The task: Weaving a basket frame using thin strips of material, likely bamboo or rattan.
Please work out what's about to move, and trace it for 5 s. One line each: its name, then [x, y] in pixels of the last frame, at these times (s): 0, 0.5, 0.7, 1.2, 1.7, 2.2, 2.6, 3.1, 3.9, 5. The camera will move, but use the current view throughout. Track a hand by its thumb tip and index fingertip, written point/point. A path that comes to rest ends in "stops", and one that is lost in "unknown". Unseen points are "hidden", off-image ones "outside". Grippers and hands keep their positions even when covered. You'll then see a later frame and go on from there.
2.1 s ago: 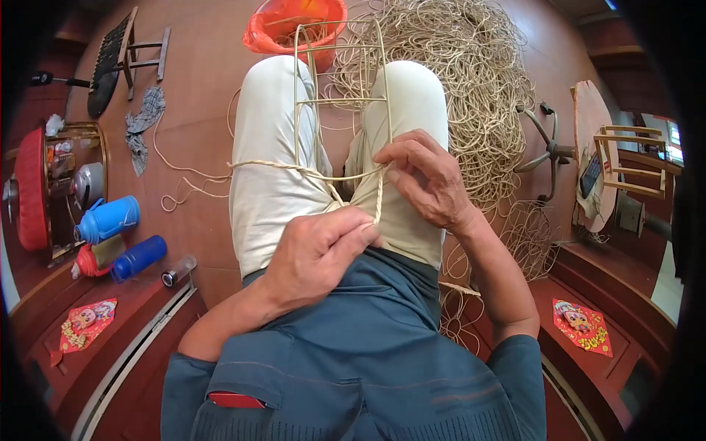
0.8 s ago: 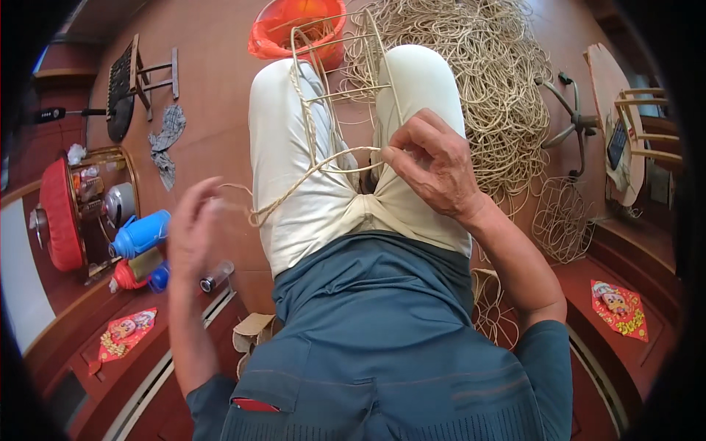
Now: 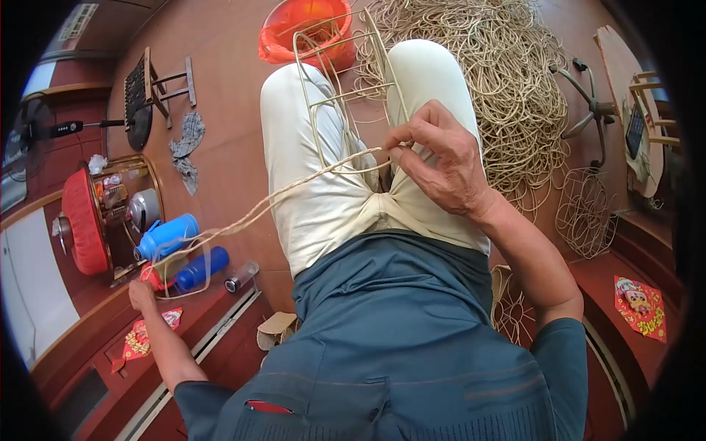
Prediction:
twisted beige weaving cord: [243, 223] [293, 172] [302, 166] [334, 176] [257, 219] [273, 195] [271, 187] [272, 198] [314, 169] [302, 154]
left hand: [141, 275]/[139, 278] [363, 226]/[363, 182] [387, 202]/[386, 165] [371, 239]/[366, 242] [179, 257]/[173, 264] [205, 224]/[199, 216] [261, 216]/[269, 218] [182, 244]/[180, 241] [386, 237]/[371, 234] [280, 194]/[280, 181]
right hand: [398, 150]/[394, 143] [424, 161]/[403, 150] [429, 160]/[407, 150] [402, 171]/[403, 149] [391, 166]/[403, 150] [392, 159]/[405, 150] [397, 153]/[397, 143] [395, 163]/[398, 155] [404, 170]/[398, 154] [396, 165]/[404, 155]

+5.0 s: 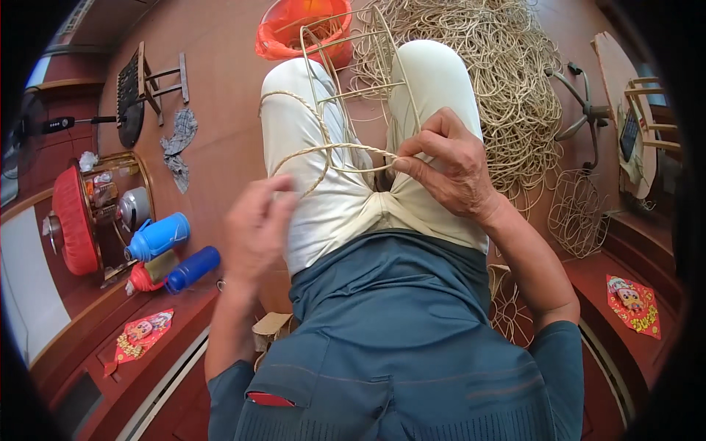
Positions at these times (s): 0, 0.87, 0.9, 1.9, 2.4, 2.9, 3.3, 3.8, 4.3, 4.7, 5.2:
wire basket frame: [359, 92] [359, 92] [357, 91] [360, 88] [360, 88] [359, 90] [362, 101] [363, 115] [363, 111] [367, 121] [367, 124]
twisted beige weaving cord: [303, 152] [274, 157] [290, 145] [384, 92] [387, 94] [390, 113] [396, 146] [377, 100] [372, 62] stops
left hand: [279, 192]/[279, 180] [237, 163]/[239, 135] [264, 159]/[265, 131] [375, 82]/[364, 80] [379, 80]/[365, 80] [380, 100]/[366, 99] [391, 136]/[377, 134] [358, 64]/[339, 58] [355, 20]/[343, 23] [361, 27]/[357, 30] [364, 29]/[361, 36]
right hand: [399, 164]/[407, 155] [398, 163]/[407, 155] [399, 163]/[407, 155] [423, 161]/[425, 125] [400, 163]/[416, 122] [408, 145]/[422, 125] [411, 158]/[428, 139] [408, 166]/[420, 156] [409, 184]/[423, 187] [410, 197]/[427, 201] [411, 202]/[429, 206]

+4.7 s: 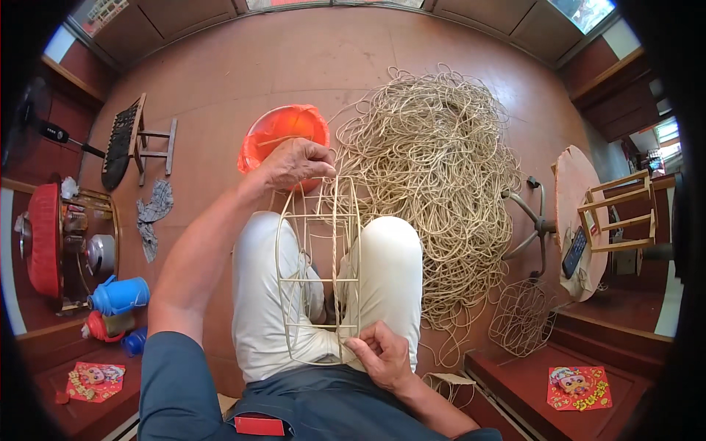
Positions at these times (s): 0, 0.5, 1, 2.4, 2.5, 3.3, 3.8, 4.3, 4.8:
wire basket frame: [320, 273] [320, 274] [315, 255] [321, 243] [321, 245] [326, 270] [323, 271] [319, 279] [313, 289]
twisted beige weaving cord: [334, 215] [334, 214] [330, 203] [343, 294] [343, 291] [350, 240] [348, 238] [340, 253] [332, 263]
left hand: [331, 174]/[328, 174] [334, 173]/[331, 177] [328, 144]/[323, 148] [336, 283]/[334, 277] [333, 278]/[331, 273] [338, 191]/[336, 192] [347, 182]/[336, 174] [335, 185]/[325, 178] [322, 198]/[314, 196]
right hand: [348, 340]/[362, 343] [348, 344]/[363, 347] [352, 344]/[362, 339] [363, 282]/[358, 286] [361, 295]/[355, 298] [350, 332]/[348, 330] [348, 336]/[347, 332] [386, 255]/[366, 234] [366, 261]/[342, 237]

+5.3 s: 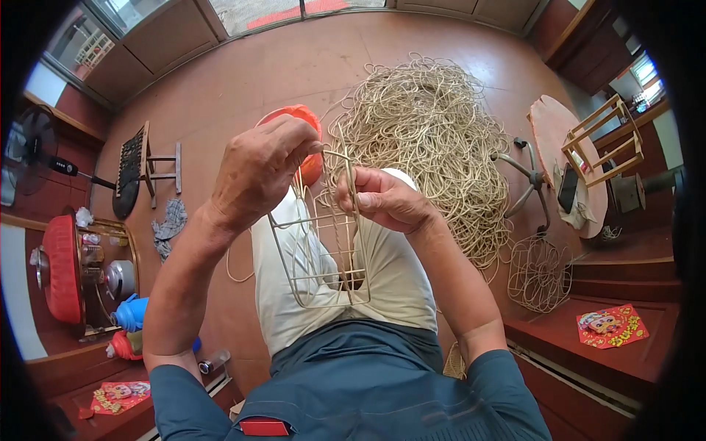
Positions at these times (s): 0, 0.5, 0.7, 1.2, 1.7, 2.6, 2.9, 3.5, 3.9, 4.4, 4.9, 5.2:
wire basket frame: [320, 226] [320, 226] [322, 226] [325, 226] [327, 225] [334, 223] [334, 224] [332, 225] [329, 226] [328, 222] stops
twisted beige weaving cord: [329, 193] [321, 190] [322, 189] [324, 191] [325, 190] [319, 192] [312, 192] [314, 195] [313, 197] [318, 188] [336, 188] [340, 184]
left hand: [312, 144]/[308, 141] [306, 147]/[303, 142] [307, 149]/[301, 145] [311, 145]/[305, 141] [310, 143]/[303, 139] [300, 143]/[295, 142] [294, 145]/[289, 144] [295, 143]/[290, 144] [297, 146]/[289, 145] [311, 137]/[303, 136] [320, 132]/[314, 129] [326, 127]/[320, 122]
right hand: [360, 199]/[337, 189] [354, 201]/[339, 199] [354, 202]/[341, 197] [356, 204]/[342, 196] [355, 202]/[341, 202] [354, 195]/[340, 210] [349, 201]/[339, 213] [352, 196]/[335, 205] [347, 199]/[329, 206] [356, 177]/[355, 157] [338, 145]/[338, 141] [336, 140]/[340, 137]

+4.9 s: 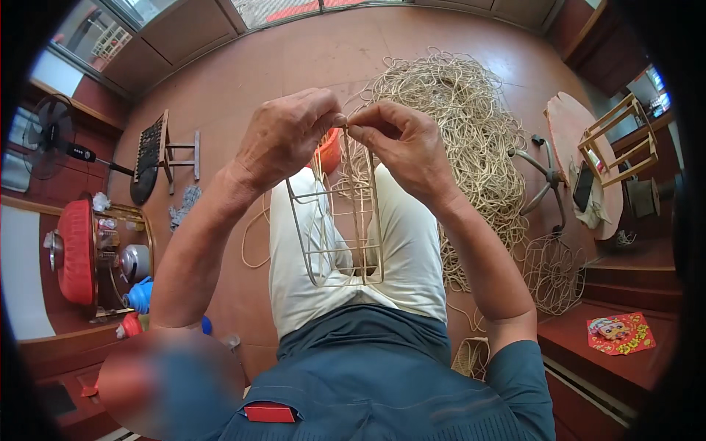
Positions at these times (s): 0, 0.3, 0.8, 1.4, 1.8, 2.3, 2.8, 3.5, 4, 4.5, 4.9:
wire basket frame: [334, 204] [339, 202] [343, 200] [348, 207] [341, 211] [336, 202] [341, 200] [348, 204] [350, 205] [346, 202] [347, 195]
twisted beige weaving cord: [351, 171] [355, 168] [321, 135] [336, 151] [320, 129] [140, 153] [234, 190] [331, 173] [360, 159] [357, 198] [367, 237]
left hand: [336, 117]/[330, 114] [342, 112]/[336, 108] [297, 112]/[296, 114] [361, 160]/[353, 148] [290, 126]/[289, 113] [16, 211]/[19, 213] [125, 167]/[128, 163] [317, 190]/[317, 158] [360, 176]/[349, 183] [354, 245]/[357, 243] [355, 289]/[362, 270]
right hand: [353, 129]/[353, 126] [351, 125]/[355, 122] [357, 126]/[357, 119] [364, 132]/[363, 130] [358, 133]/[365, 133] [346, 123]/[357, 131] [350, 117]/[358, 120] [355, 118]/[359, 126] [354, 122]/[361, 130] [351, 116]/[359, 123] [351, 103]/[361, 113]

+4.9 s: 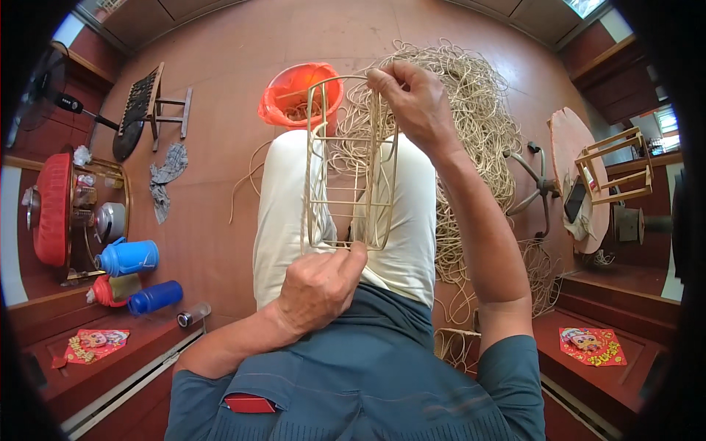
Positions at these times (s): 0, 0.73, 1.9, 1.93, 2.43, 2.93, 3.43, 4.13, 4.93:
wire basket frame: [351, 163] [351, 165] [348, 149] [351, 146] [366, 126] [362, 132] [359, 135] [358, 136] [357, 143]
twisted beige weaving cord: [368, 209] [367, 223] [366, 184] [367, 176] [386, 88] [288, 212] [280, 201] [367, 191] [367, 198]
left hand: [347, 264]/[359, 243] [341, 279]/[360, 251] [349, 239]/[352, 236] [350, 226]/[353, 222] [367, 151]/[370, 148] [262, 246]/[262, 238] [225, 304]/[226, 291] [342, 221]/[345, 207] [345, 236]/[357, 217]
right hand: [371, 69]/[378, 82] [373, 73]/[376, 79] [379, 210]/[386, 211] [382, 194]/[388, 197] [388, 105]/[384, 117] [380, 98]/[379, 106] [372, 99]/[370, 105] [377, 100]/[375, 108] [381, 214]/[390, 213]

